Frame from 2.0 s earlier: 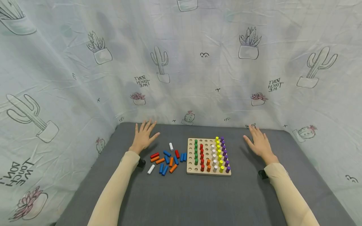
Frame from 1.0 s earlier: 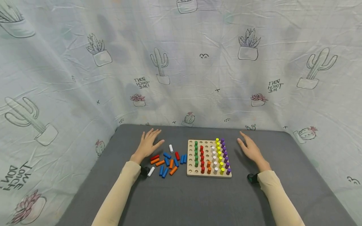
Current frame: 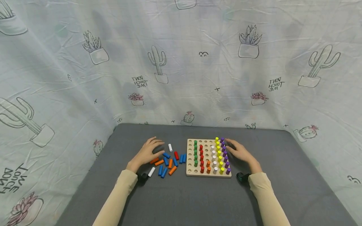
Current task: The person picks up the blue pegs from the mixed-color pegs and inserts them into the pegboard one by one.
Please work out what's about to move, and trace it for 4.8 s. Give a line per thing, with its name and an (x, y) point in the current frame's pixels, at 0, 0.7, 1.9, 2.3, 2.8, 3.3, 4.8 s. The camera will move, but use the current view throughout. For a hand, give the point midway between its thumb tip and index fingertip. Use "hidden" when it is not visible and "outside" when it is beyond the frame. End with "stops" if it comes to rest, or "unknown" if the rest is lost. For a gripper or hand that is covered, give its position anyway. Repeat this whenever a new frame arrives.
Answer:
blue wooden peg: (166, 155) (166, 155) (166, 155) (168, 154) (169, 151) (169, 149) (182, 145)
left hand: (162, 149) (167, 155) (169, 157) (169, 156) (169, 153) (170, 152) (182, 146)

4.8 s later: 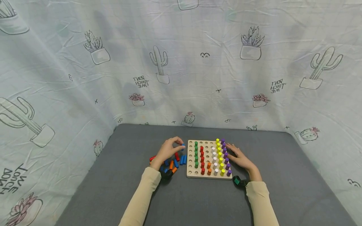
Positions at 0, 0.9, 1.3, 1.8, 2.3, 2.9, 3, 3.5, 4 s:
blue wooden peg: (182, 146) (186, 142) (188, 141) stops
left hand: (182, 147) (185, 144) (187, 142) (189, 139) stops

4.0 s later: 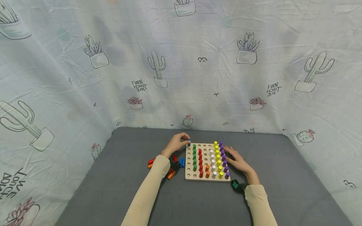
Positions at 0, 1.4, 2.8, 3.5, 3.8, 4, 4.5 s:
left hand: (189, 141) (185, 146) (182, 158) (183, 162) stops

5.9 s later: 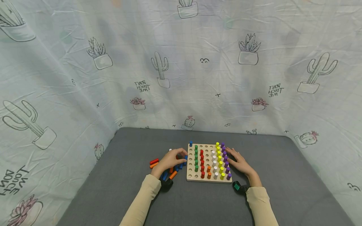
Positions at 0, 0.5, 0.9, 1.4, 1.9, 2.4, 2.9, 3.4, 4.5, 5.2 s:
blue wooden peg: (186, 158) (187, 155) (187, 152) (188, 148) (189, 147) stops
left hand: (185, 160) (186, 156) (187, 153) (187, 150) (189, 148) (190, 147) (190, 147) (190, 148) (186, 151) (182, 156)

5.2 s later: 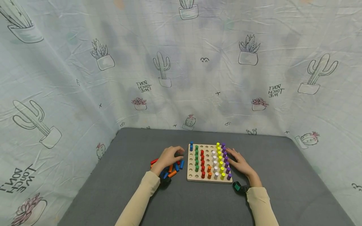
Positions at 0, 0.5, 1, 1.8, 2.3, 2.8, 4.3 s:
blue wooden peg: (183, 164) (183, 164) (183, 164) (184, 163) (184, 161) (185, 160) (187, 153)
left hand: (182, 156) (182, 160) (182, 163) (184, 165) (184, 164) (185, 161) (187, 155)

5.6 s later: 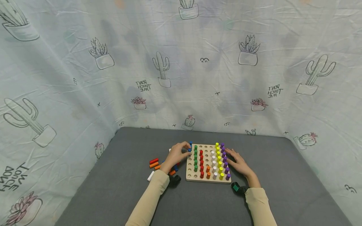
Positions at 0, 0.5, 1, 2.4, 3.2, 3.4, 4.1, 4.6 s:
left hand: (189, 152) (190, 152) (189, 151) (183, 157) (179, 160) (178, 161) (177, 165) (175, 167)

